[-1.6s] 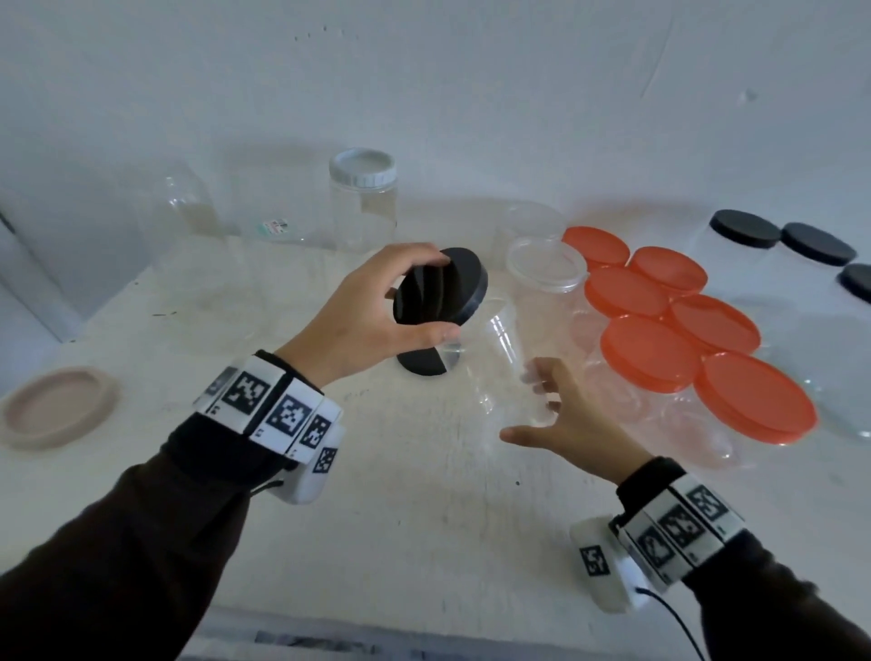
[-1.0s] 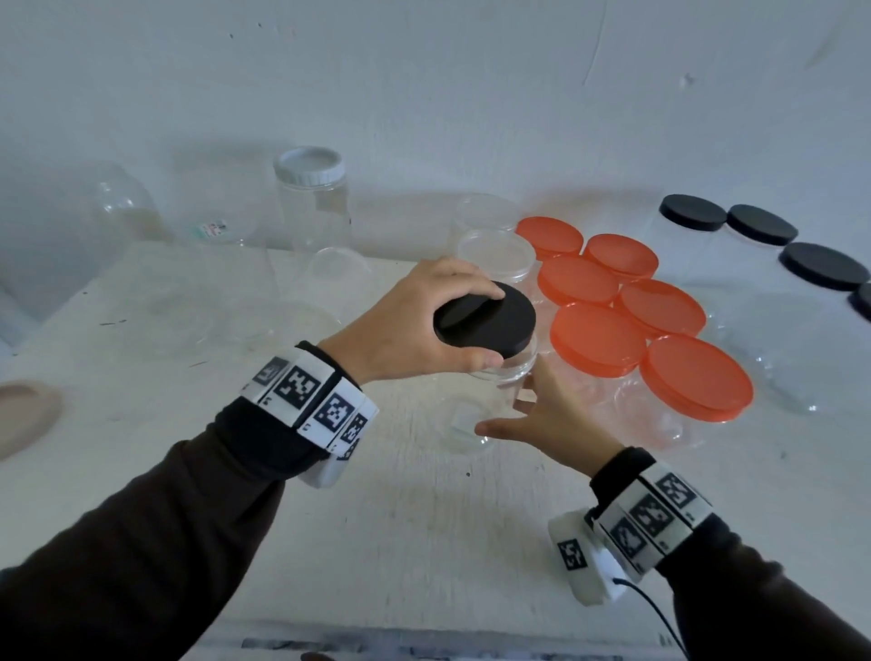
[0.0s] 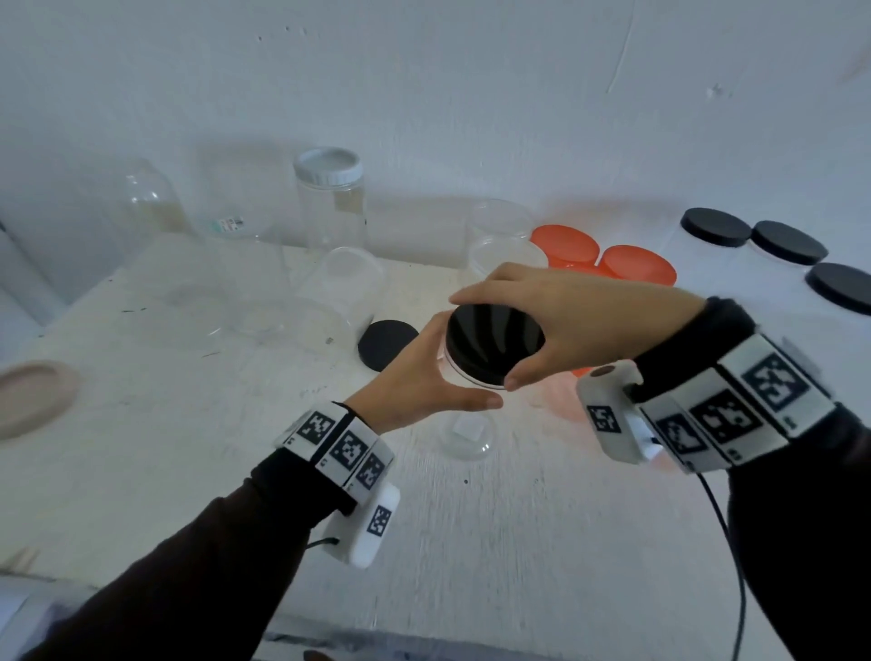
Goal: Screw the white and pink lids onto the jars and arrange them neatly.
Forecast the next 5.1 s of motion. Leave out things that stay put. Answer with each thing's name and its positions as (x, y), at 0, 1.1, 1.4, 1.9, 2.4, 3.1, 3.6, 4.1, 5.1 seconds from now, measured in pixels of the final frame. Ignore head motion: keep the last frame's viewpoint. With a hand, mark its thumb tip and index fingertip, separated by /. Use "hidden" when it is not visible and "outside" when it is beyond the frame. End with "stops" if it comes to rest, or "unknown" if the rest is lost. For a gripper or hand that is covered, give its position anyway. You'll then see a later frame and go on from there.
black screw lid: (494, 343) (486, 344) (489, 348) (486, 348) (487, 351) (488, 356) (486, 355) (486, 358) (476, 357)
left hand: (509, 401)/(479, 314) (498, 403)/(489, 325) (502, 405)/(485, 325) (508, 406)/(483, 325) (501, 406)/(480, 326) (502, 408)/(487, 327) (505, 410)/(486, 328) (502, 414)/(491, 332) (502, 417)/(489, 332)
right hand: (493, 381)/(444, 288) (473, 385)/(449, 313) (446, 371)/(471, 315) (450, 375)/(466, 315) (441, 363)/(473, 310) (493, 400)/(436, 330) (480, 399)/(437, 326) (485, 399)/(437, 326) (456, 392)/(441, 321)

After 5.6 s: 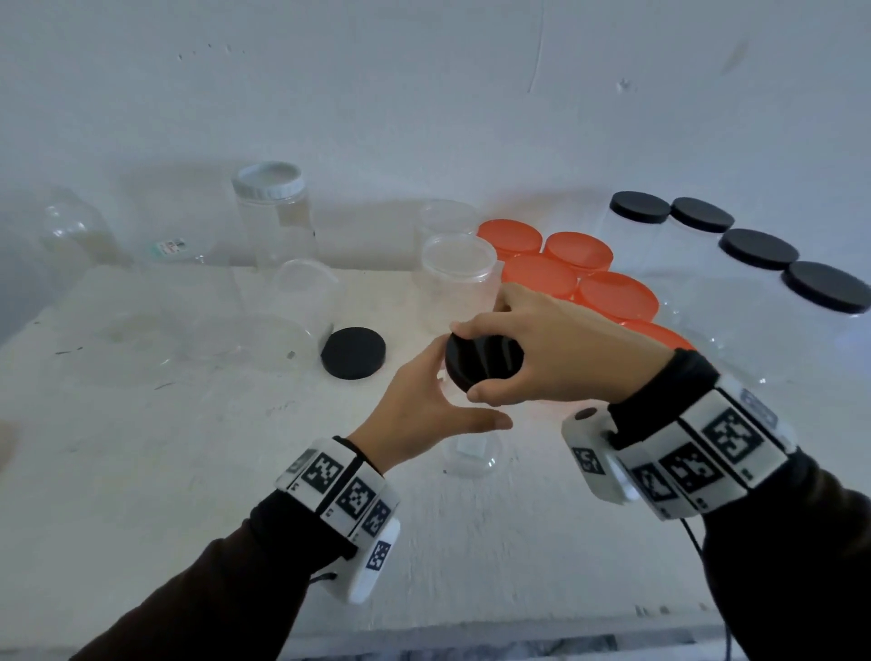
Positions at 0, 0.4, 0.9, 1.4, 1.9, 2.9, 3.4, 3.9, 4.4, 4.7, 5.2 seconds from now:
black screw lid: (486, 361) (708, 408) (835, 355) (744, 279) (713, 261) (722, 260) (722, 260) (722, 260) hidden hidden hidden
clear plastic jar: (475, 427) (671, 465) (788, 408) (720, 334) (693, 318) (707, 311) (707, 311) (707, 311) hidden hidden hidden
black screw lid: (354, 352) (354, 352) (354, 352) (354, 352) (354, 352) (371, 348) (393, 379) (311, 409) (72, 356) (41, 361) (14, 340)
left hand: (513, 419)/(486, 340) (600, 402)/(592, 345) (687, 393)/(675, 335) (687, 393)/(673, 337) (688, 392)/(673, 337) (395, 366)/(373, 323) (412, 394)/(402, 350) (338, 425)/(322, 371) (111, 374)/(92, 307) (72, 381)/(67, 312) (40, 365)/(58, 298)
right hand: (463, 388)/(442, 320) (678, 444)/(629, 364) (810, 390)/(780, 319) (726, 305)/(712, 254) (698, 290)/(688, 241) (542, 366)/(536, 304) (538, 377)/(532, 307) (482, 362)/(473, 306) (196, 303)/(187, 244) (153, 287)/(130, 216) (204, 314)/(172, 252)

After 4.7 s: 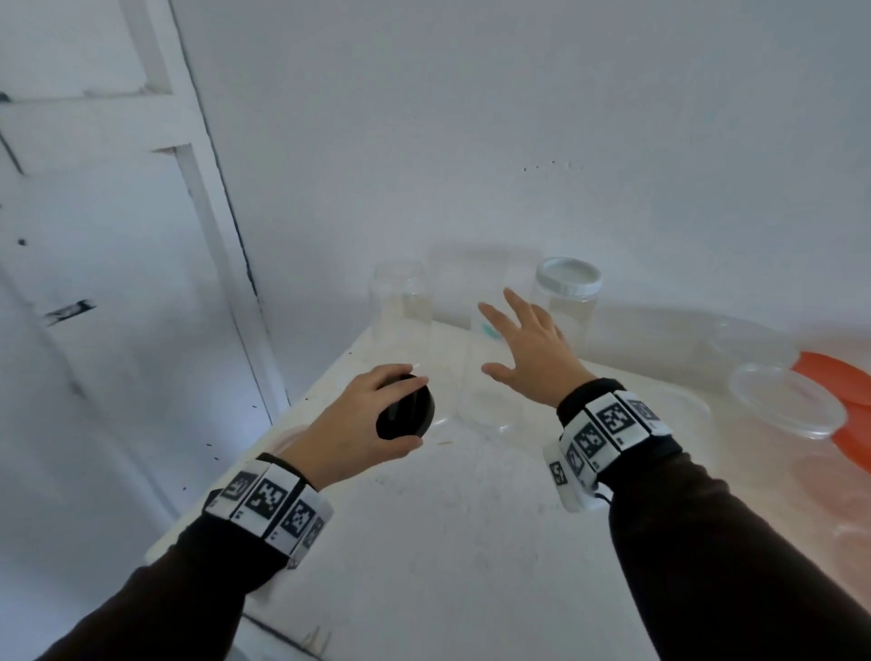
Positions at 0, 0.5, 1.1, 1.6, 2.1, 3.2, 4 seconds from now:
black screw lid: (404, 409) (399, 389) (391, 365) (386, 356) (429, 359) (501, 398) (490, 400)
clear plastic jar: (493, 375) (486, 382) (497, 419) (486, 406) (507, 429) (492, 458) (484, 463)
left hand: (422, 433)/(428, 373) (420, 420)/(427, 360) (410, 391)/(415, 333) (407, 377)/(405, 323) (450, 381)/(456, 328) (509, 423)/(522, 352) (510, 454)/(498, 377)
right hand: (482, 363)/(481, 299) (525, 401)/(516, 340) (514, 462)/(535, 397) (480, 474)/(517, 397) (491, 483)/(528, 426) (500, 487)/(522, 419) (503, 433)/(455, 357)

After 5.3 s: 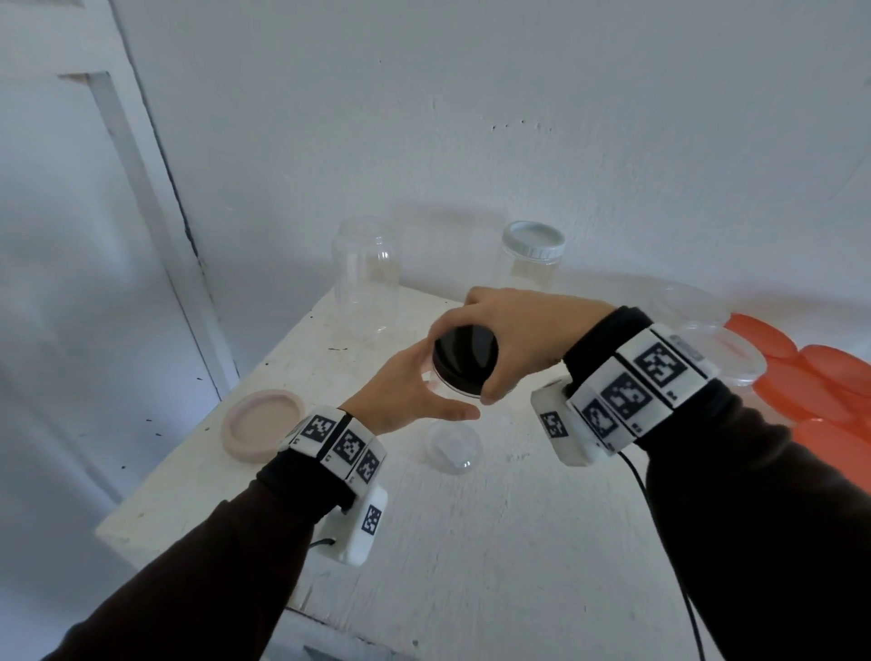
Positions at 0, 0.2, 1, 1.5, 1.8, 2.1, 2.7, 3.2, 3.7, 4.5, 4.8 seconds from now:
black screw lid: (465, 358) (473, 359) (474, 360) (474, 361) (474, 361) (471, 361) (474, 362) (474, 362) (472, 366) (851, 518) outside
clear plastic jar: (456, 424) (456, 425) (457, 425) (456, 425) (456, 426) (456, 426) (457, 428) (457, 428) (458, 429) (807, 584) outside
left hand: (479, 412)/(475, 344) (483, 414)/(475, 345) (485, 414)/(473, 345) (484, 413)/(474, 345) (487, 415)/(474, 347) (486, 415)/(476, 346) (485, 416)/(474, 348) (484, 414)/(475, 346) (482, 414)/(474, 348) (814, 567)/(779, 476) outside
right hand: (471, 399)/(425, 336) (429, 374)/(458, 329) (434, 377)/(448, 332) (426, 372)/(452, 329) (451, 391)/(436, 333) (464, 398)/(429, 335) (427, 371)/(453, 334) (442, 385)/(431, 328) (447, 388)/(426, 335) (840, 559)/(767, 470) outside

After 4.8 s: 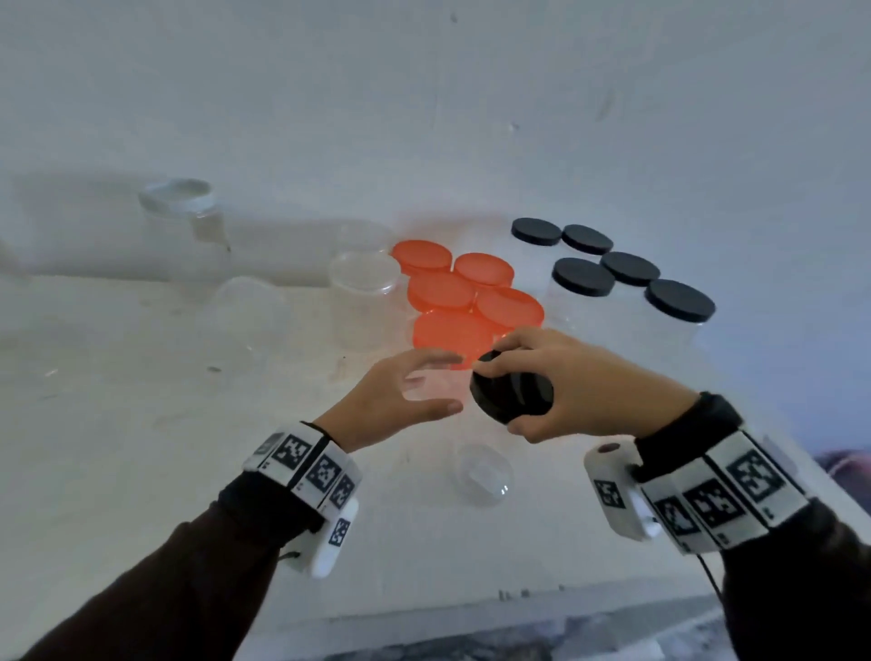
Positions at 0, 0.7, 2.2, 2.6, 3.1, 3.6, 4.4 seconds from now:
black screw lid: (512, 388) (631, 324) hidden hidden hidden hidden hidden
clear plastic jar: (493, 450) (612, 376) hidden hidden hidden hidden hidden
translucent round lid: hidden hidden (106, 377) (106, 377) (105, 377) (115, 385) (87, 312)
translucent plastic tub: (238, 320) (238, 320) (238, 320) (238, 320) (201, 328) (145, 336) (163, 368)
left hand: (466, 405)/(465, 356) (479, 357)/(465, 316) (64, 386)/(63, 350) (39, 370)/(41, 328) (40, 398)/(46, 336) (47, 412)/(55, 352) (33, 324)/(10, 275)
right hand: (505, 423)/(465, 362) (622, 346)/(612, 299) (204, 333)/(226, 292) (160, 347)/(187, 310) (143, 370)/(164, 284) (123, 379)/(129, 283) (120, 394)/(180, 329)

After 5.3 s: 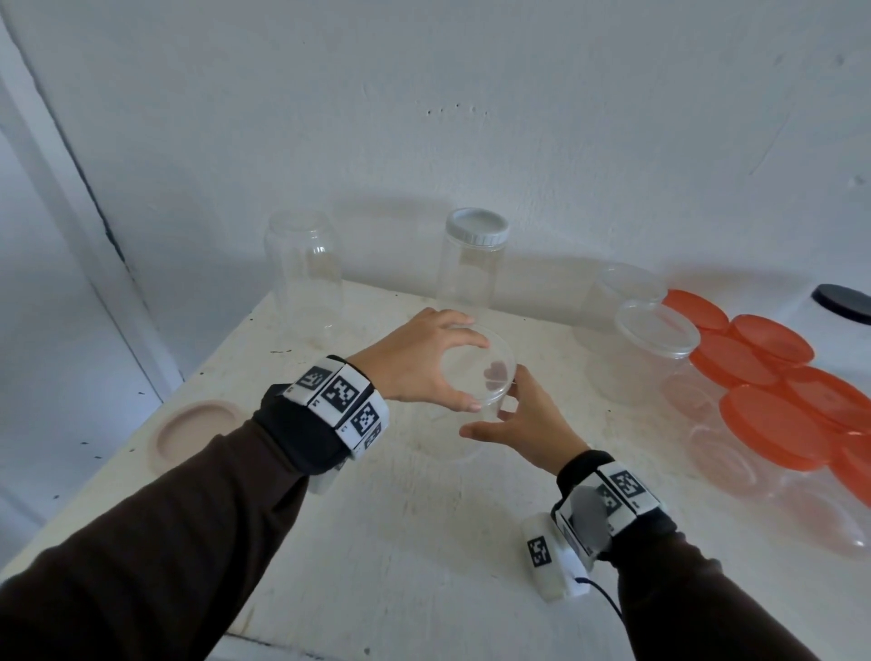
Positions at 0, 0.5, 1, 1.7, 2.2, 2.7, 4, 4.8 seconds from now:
translucent round lid: (476, 367) (477, 367) (456, 361) (456, 372) (450, 372) (452, 373) (450, 380) (537, 341)
translucent plastic tub: (463, 412) (461, 412) (449, 408) (447, 417) (445, 418) (447, 421) (446, 428) (530, 377)
left hand: (481, 405)/(491, 337) (489, 406)/(490, 336) (471, 422)/(453, 344) (459, 420)/(449, 348) (461, 420)/(449, 343) (462, 422)/(446, 347) (455, 430)/(454, 349) (542, 368)/(524, 325)
right hand: (458, 425)/(488, 366) (457, 427)/(489, 366) (454, 401)/(442, 312) (481, 409)/(410, 354) (447, 410)/(413, 333) (431, 402)/(416, 333) (445, 417)/(416, 343) (558, 383)/(555, 354)

